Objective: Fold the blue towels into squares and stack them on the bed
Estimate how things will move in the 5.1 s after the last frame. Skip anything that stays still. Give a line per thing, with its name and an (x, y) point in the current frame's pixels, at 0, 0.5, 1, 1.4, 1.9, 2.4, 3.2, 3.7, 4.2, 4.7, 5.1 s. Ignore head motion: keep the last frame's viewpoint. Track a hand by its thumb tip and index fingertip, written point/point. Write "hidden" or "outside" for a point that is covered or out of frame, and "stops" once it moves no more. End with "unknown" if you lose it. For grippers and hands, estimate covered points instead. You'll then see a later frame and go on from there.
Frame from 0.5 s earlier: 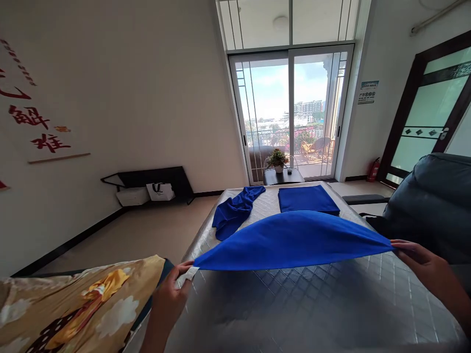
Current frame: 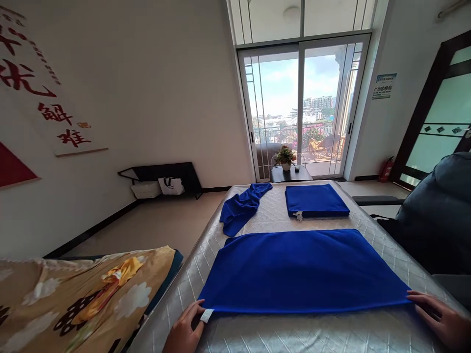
left hand: (203, 316)/(207, 314) (212, 256)/(214, 255) (223, 239)/(223, 241) (226, 238)/(227, 238) (235, 242)/(234, 236) (235, 243)/(233, 234) (241, 247)/(239, 236) (239, 244)/(238, 237) stops

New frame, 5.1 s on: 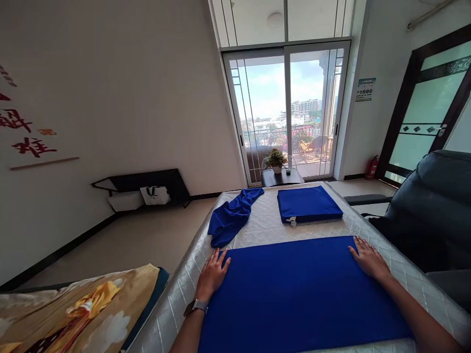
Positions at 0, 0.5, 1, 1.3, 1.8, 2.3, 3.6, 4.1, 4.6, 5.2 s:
left hand: (229, 260)/(226, 249) (228, 261)/(226, 250) (227, 260)/(225, 249) (228, 260)/(226, 249) (223, 257)/(223, 250) (229, 327)/(226, 298) (228, 264)/(227, 255) (226, 261)/(224, 250) stops
right hand: (351, 250)/(355, 238) (335, 246)/(335, 237) (287, 259)/(288, 245) (341, 245)/(344, 235) (348, 246)/(350, 235) (280, 292)/(281, 268) (298, 265)/(297, 251) (320, 253)/(321, 240) (354, 244)/(352, 234) (356, 244)/(352, 241)

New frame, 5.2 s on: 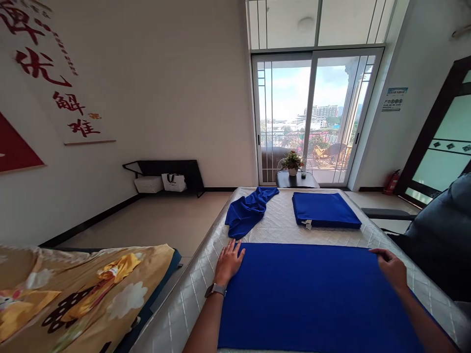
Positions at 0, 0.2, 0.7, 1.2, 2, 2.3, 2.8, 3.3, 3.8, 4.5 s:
right hand: (376, 254)/(371, 251) (356, 251)/(352, 250) (309, 252)/(300, 248) (348, 256)/(350, 245) (343, 253)/(342, 242) (296, 261)/(297, 248) (369, 258)/(373, 248) (370, 259)/(373, 248) (290, 264)/(293, 249) (371, 259)/(375, 249)

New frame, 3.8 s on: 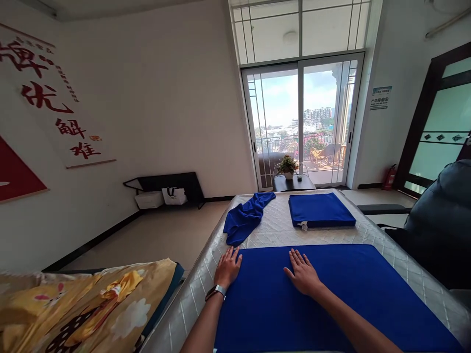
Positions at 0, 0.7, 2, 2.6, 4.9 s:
blue towel: (315, 293) (315, 293) (315, 293) (315, 293) (268, 299)
left hand: (241, 257)/(238, 248) (241, 255)/(239, 247) (239, 317)/(238, 291) (285, 300)/(285, 289) (203, 337)/(207, 324)
right hand: (286, 267)/(290, 252) (367, 256)/(371, 246) (354, 303)/(356, 281) (388, 257)/(383, 255) (238, 243)/(237, 244)

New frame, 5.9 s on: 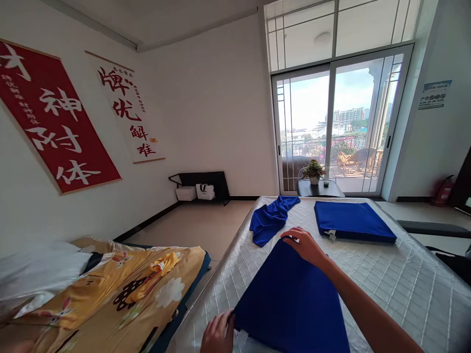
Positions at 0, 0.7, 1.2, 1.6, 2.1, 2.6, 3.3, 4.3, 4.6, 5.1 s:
blue towel: (293, 294) (343, 299) (421, 282) (333, 282) (319, 291) (323, 277) (350, 309) (333, 289) (332, 298) (332, 300)
left hand: (232, 308)/(233, 308) (271, 244)/(272, 229) (380, 290)/(389, 279) (293, 288)/(295, 287) (276, 319)/(279, 312) (282, 294)/(280, 291) (291, 231)/(287, 231) (291, 311)/(291, 316) (282, 324)/(286, 328) (301, 316)/(306, 319)
right hand: (285, 238)/(280, 236) (415, 238)/(403, 230) outside (318, 226)/(313, 217) outside (415, 340)/(398, 325) (429, 256)/(417, 249) outside outside (397, 340)/(387, 330)

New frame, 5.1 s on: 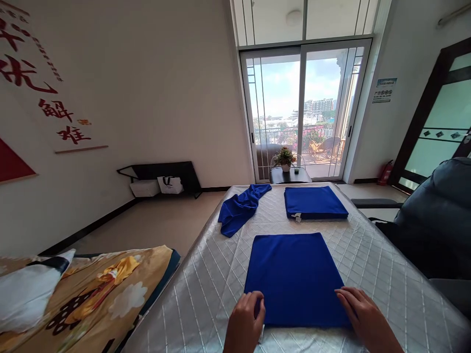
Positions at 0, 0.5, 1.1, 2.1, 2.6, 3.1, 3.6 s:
left hand: (261, 299)/(267, 300) (281, 297)/(273, 274) (287, 285)/(278, 265) (269, 256)/(259, 244) (290, 252)/(283, 240) (289, 242)/(284, 233) (263, 240)/(259, 233)
right hand: (338, 299)/(333, 292) (324, 295)/(327, 274) (319, 265)/(321, 251) (312, 246)/(314, 236) (312, 243)/(315, 233) stops

